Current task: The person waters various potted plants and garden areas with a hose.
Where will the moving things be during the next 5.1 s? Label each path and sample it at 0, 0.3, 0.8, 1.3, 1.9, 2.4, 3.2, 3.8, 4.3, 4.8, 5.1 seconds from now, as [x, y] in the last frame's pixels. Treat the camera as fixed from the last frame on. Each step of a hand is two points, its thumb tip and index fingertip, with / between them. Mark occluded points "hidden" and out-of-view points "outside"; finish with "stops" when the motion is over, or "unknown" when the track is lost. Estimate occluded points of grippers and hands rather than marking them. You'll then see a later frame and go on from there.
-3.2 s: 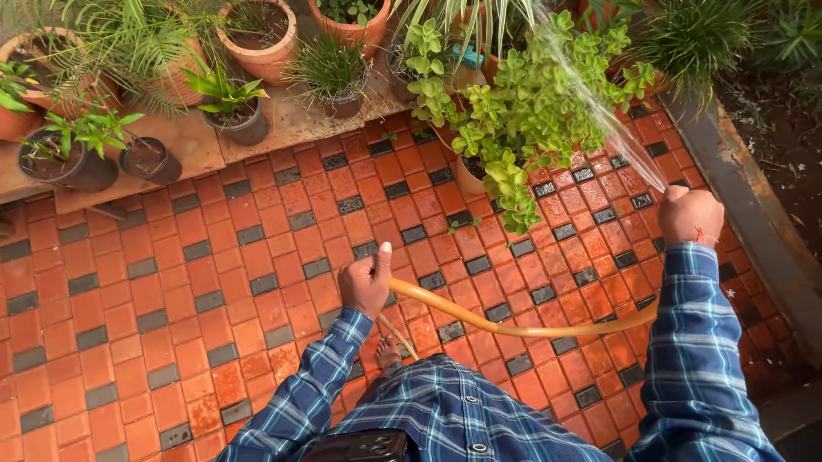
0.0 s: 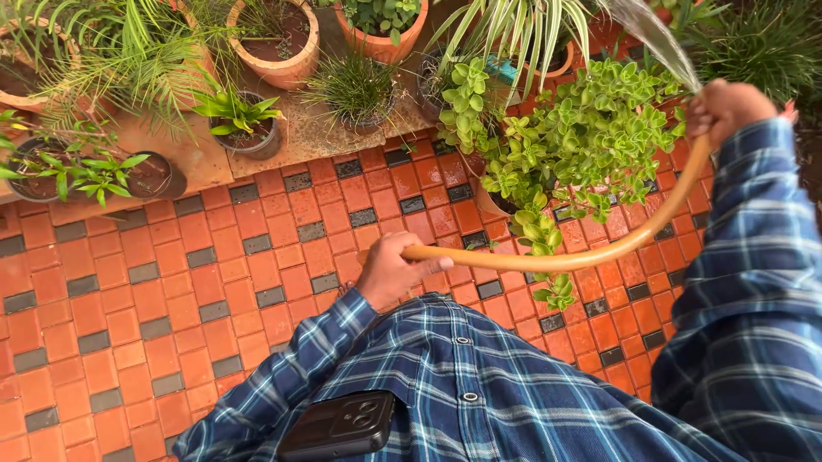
orange garden hose: [572, 262] [496, 221] [479, 238] [473, 247] [480, 257] [479, 266] [478, 282] [481, 283] [483, 284] [482, 278] [482, 276]
left hand: [445, 265]/[419, 267] [365, 213]/[367, 219] [375, 226]/[364, 240] [374, 243]/[362, 257] [385, 236]/[371, 248] [387, 236]/[372, 243] [387, 237]/[368, 239] [386, 242]/[365, 242] [390, 249]/[367, 249] [394, 241]/[368, 240] [391, 236]/[368, 234]
right hand: [701, 94]/[703, 99] [609, 139]/[607, 146] [552, 110]/[550, 119] [547, 130]/[545, 138] [555, 147]/[551, 155] [548, 162]/[544, 173] [564, 182]/[565, 195] [537, 143]/[544, 160] [536, 141]/[543, 155] stops

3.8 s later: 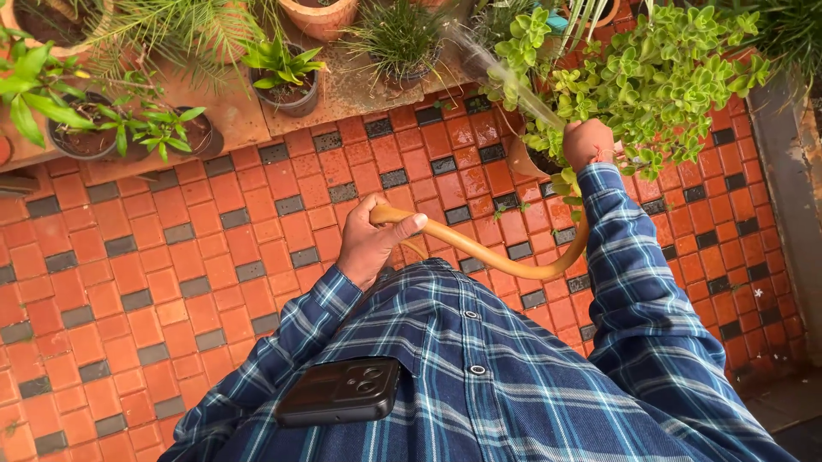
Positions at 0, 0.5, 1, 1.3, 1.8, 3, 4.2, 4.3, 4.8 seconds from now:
orange garden hose: [507, 266] [510, 267] [510, 261] [509, 258] [512, 257] [520, 256] [524, 245] [525, 249] [516, 267]
left hand: [417, 220]/[395, 219] [422, 227]/[397, 226] [425, 219]/[399, 217] [423, 214]/[399, 211] [425, 209]/[401, 204] [440, 204]/[417, 198] [447, 203]/[422, 199] [449, 204]/[423, 199] [462, 205]/[436, 196]
right hand: [575, 122]/[580, 140] [574, 120]/[580, 135] [571, 116]/[576, 132] [575, 114]/[581, 130] [588, 113]/[592, 129] [631, 102]/[633, 124] [650, 82]/[647, 106] [653, 83]/[648, 105] [618, 135]/[617, 154]

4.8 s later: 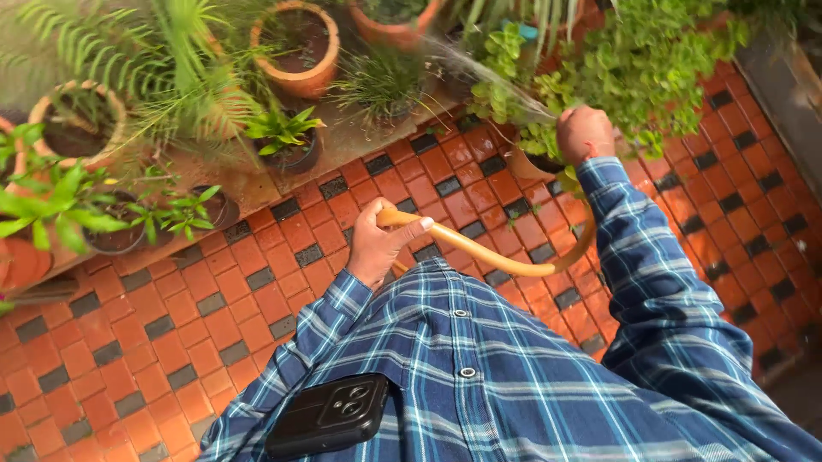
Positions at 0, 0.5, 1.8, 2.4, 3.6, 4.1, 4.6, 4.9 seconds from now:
orange garden hose: [511, 266] [534, 322] [550, 355] [565, 332] [580, 303] [561, 288] [552, 266] [545, 269]
left hand: [430, 225]/[405, 223] [499, 241]/[472, 227] [518, 263]/[494, 248] [508, 254]/[483, 245] [502, 249]/[478, 243] [484, 242]/[457, 241] [464, 248]/[437, 251] [452, 260]/[427, 265]
right hand: [571, 109]/[577, 126] [666, 260]/[660, 276] [674, 279]/[675, 296] [665, 228]/[670, 236] unknown

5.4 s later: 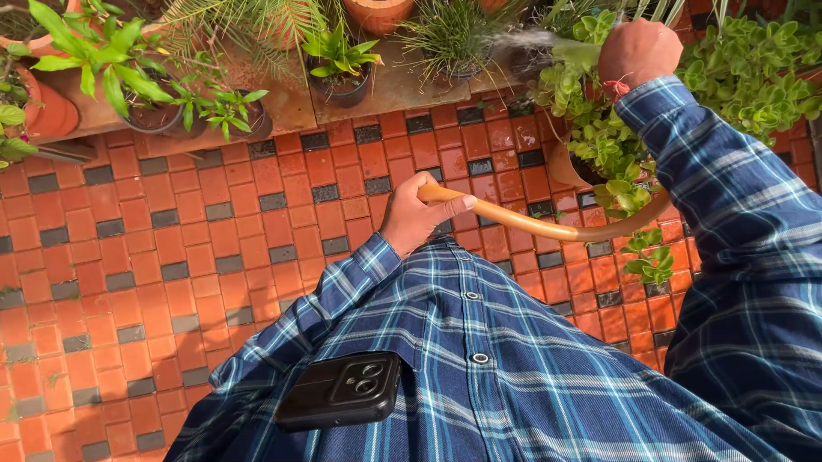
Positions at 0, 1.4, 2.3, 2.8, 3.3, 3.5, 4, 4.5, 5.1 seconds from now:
orange garden hose: [550, 230] [512, 206] [497, 215] [496, 212] [496, 211] [497, 209] [490, 194] [496, 196] [510, 199]
left hand: [469, 202]/[442, 203] [414, 205]/[394, 211] [413, 208]/[390, 212] [411, 208]/[390, 212] [413, 207]/[389, 211] [414, 209]/[390, 214] [408, 203]/[388, 212] [413, 198]/[388, 205] [427, 195]/[398, 200]
right hand: [618, 50]/[628, 56] outside [499, 40]/[511, 44] [495, 37]/[505, 37] [493, 34]/[504, 34] [487, 7]/[504, 12] outside outside outside

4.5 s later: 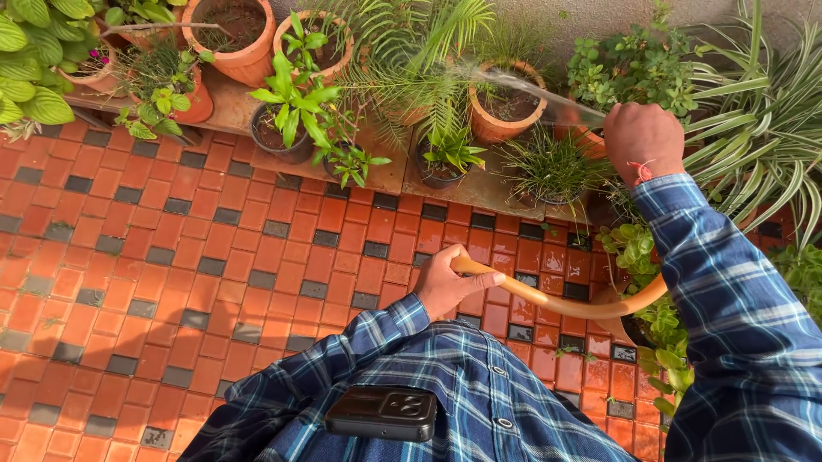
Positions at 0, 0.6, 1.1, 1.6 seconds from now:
orange garden hose: [565, 307] [577, 315] [640, 349] [676, 363]
left hand: [497, 279]/[467, 275] [511, 281]/[478, 275] [578, 302]/[542, 289] [626, 313]/[584, 296]
right hand: [615, 109]/[625, 133] [635, 122]/[644, 147] [807, 189]/[801, 212] [816, 197]/[815, 224]

